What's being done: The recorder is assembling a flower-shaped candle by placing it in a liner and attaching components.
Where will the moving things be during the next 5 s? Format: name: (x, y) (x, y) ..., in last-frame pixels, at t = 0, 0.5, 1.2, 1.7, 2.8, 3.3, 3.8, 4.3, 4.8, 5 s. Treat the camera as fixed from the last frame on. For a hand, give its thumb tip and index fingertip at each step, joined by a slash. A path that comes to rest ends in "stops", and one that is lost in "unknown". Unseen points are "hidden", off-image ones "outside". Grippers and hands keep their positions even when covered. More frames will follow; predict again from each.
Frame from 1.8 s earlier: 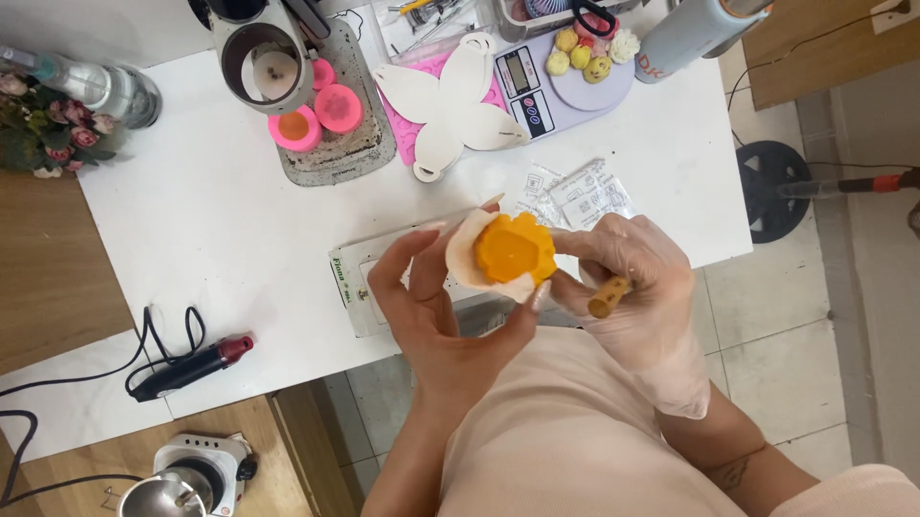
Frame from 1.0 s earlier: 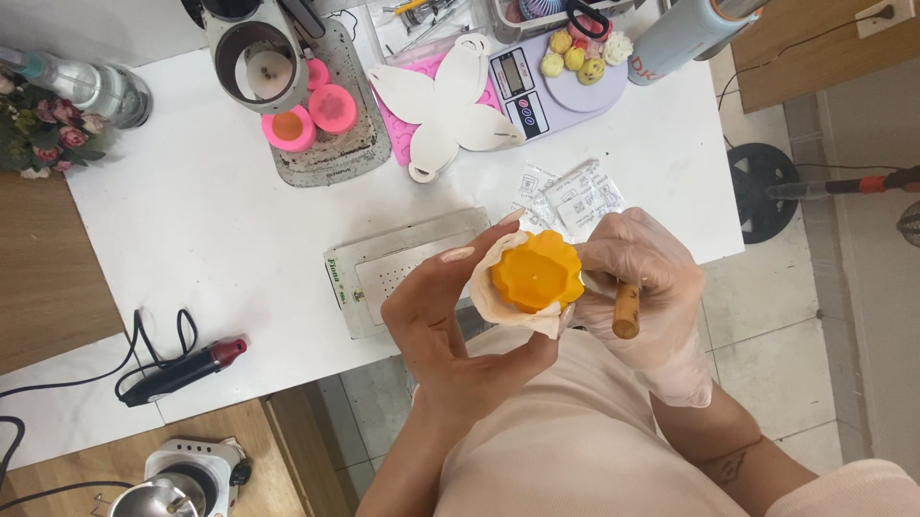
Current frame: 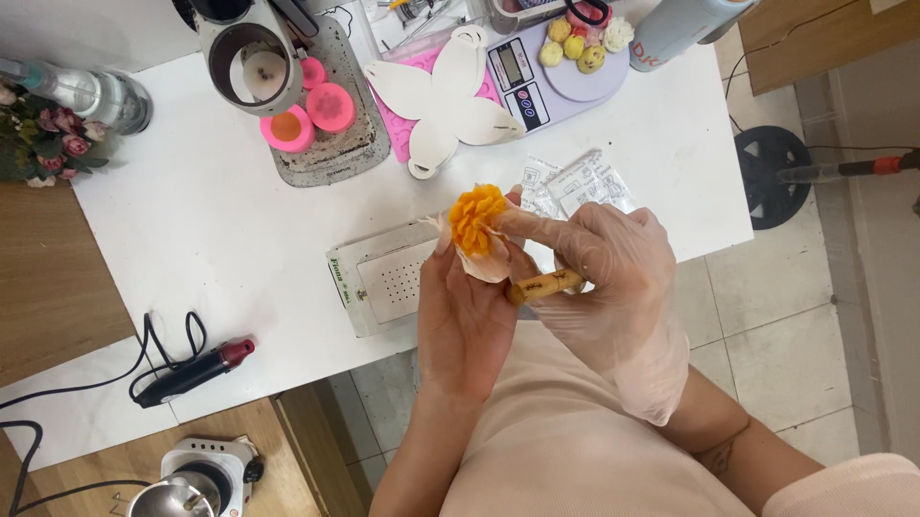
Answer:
orange flower-shaped candle: (476, 220) (479, 222) (483, 219) (492, 222) (505, 237) stops
white tissue: (484, 264) (486, 266) (490, 266) (493, 262) (505, 285) stops
wooden-handled awl: (549, 284) (547, 282) (541, 291) (534, 298) (678, 355) (679, 355) (674, 347) (656, 344) (641, 348) (626, 348)
left hand: (443, 237)/(489, 195) (444, 241)/(485, 198) (448, 241)/(491, 197) (454, 241)/(489, 202) (456, 247)/(513, 206) (458, 249)/(516, 207) (456, 246)/(515, 207) (454, 251)/(511, 207) (457, 258)/(513, 213) (455, 258)/(515, 215)
right hand: (506, 254)/(509, 218) (503, 258)/(507, 214) (509, 247)/(509, 213) (511, 256)/(515, 214) (591, 342)/(578, 302) (581, 336)/(574, 306) (579, 330)/(576, 294) (575, 329)/(562, 293) (574, 342)/(563, 288) (558, 348)/(556, 291)

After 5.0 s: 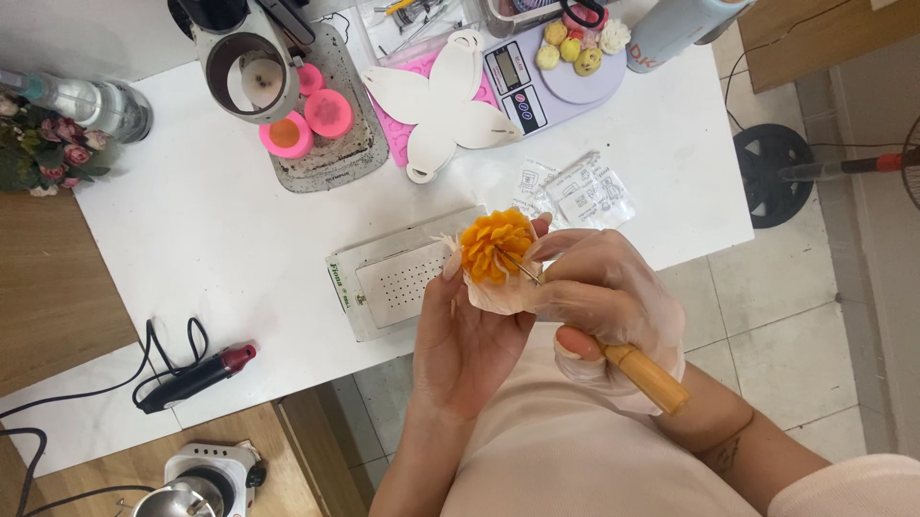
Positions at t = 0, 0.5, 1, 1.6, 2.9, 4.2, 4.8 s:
orange flower-shaped candle: (496, 244) (487, 234) (491, 249) (476, 240) (402, 167) (445, 213) (438, 218)
white tissue: (497, 294) (489, 278) (442, 261) (429, 245) (415, 212) (457, 256) (455, 264)
wooden-handled awl: (618, 353) (594, 279) (704, 262) (710, 225) (442, 26) (412, 23) (412, 23)
left hand: (450, 261)/(510, 219) (447, 246)/(503, 209) (506, 286)/(432, 221) (511, 281)/(409, 217) (362, 177)/(403, 144) (417, 222)/(444, 199) (412, 223)/(436, 191)
right hand: (550, 353)/(549, 295) (536, 274)/(541, 265) (669, 241)/(644, 235) (702, 200)/(682, 200) (440, 5)/outside (467, 212)/(463, 185) (456, 228)/(450, 208)

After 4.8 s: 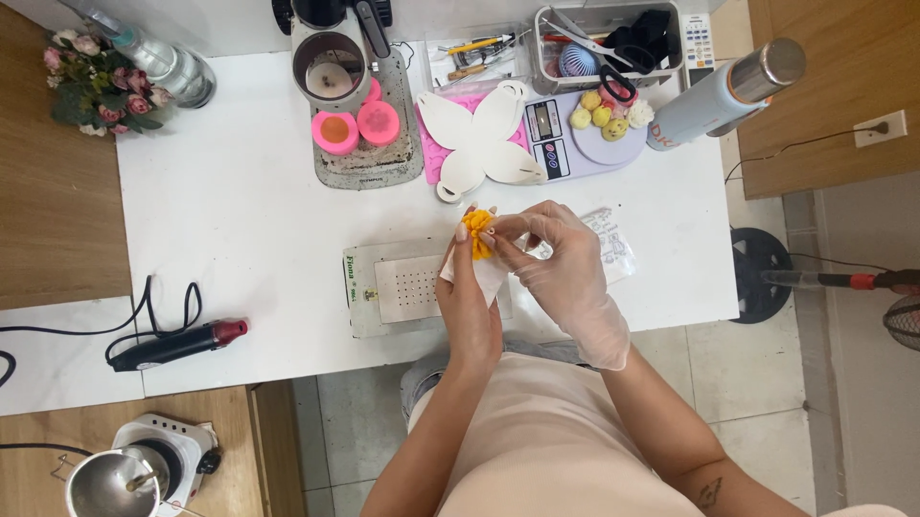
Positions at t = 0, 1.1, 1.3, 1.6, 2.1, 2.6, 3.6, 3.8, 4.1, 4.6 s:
orange flower-shaped candle: (479, 233) (484, 235) (487, 244) (494, 262) (478, 248) (450, 256) (412, 309) (422, 307) (480, 297) (658, 267)
white tissue: (486, 277) (478, 277) (474, 284) (472, 296) (451, 293) (412, 293) (393, 328) (400, 329) (453, 320) (584, 286)
left hand: (456, 233)/(477, 210) (443, 237)/(472, 220) (441, 238)/(480, 224) (445, 245)/(487, 237) (422, 271)/(454, 254) (375, 279)/(412, 257) (375, 294)/(407, 278) (383, 292)/(413, 277) (439, 286)/(462, 271) (561, 273)/(575, 260)
right hand: (495, 243)/(494, 224) (505, 259)/(510, 200) (507, 282)/(508, 205) (497, 295)/(482, 231) (486, 276)/(465, 220) (474, 248)/(429, 238) (400, 349)/(410, 281) (414, 345)/(417, 289) (484, 327)/(485, 276) (655, 293)/(669, 243)

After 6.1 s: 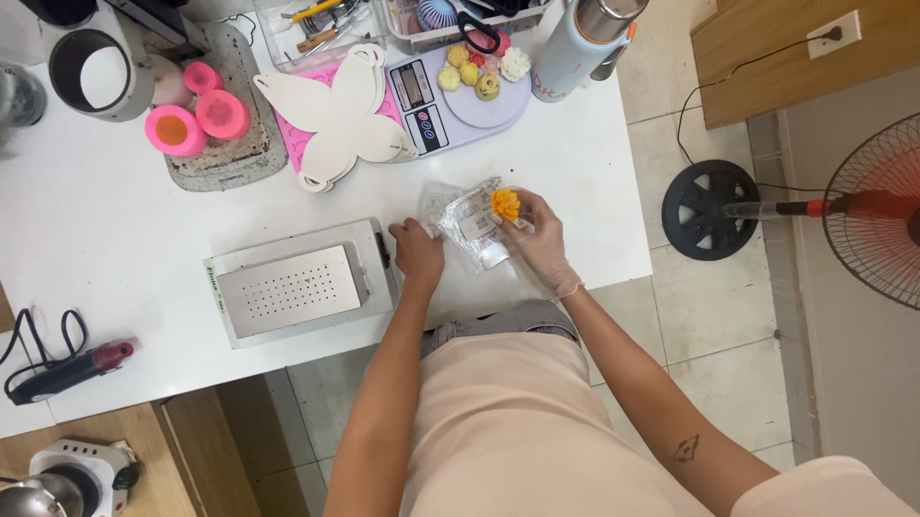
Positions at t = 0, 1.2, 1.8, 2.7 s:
orange flower-shaped candle: (505, 205) (366, 250) (314, 391) (307, 342)
white tissue: (430, 230) (259, 314) (250, 313) (266, 308)
printed clear plastic bag: (451, 215) (301, 229) (283, 269) (247, 290)
left hand: (442, 242)/(412, 228) (303, 291)/(307, 286) (271, 290)/(258, 294) (283, 300)/(276, 291)
right hand: (497, 222)/(510, 191) (359, 286)/(358, 225) (321, 438)/(303, 370) (314, 361)/(297, 324)

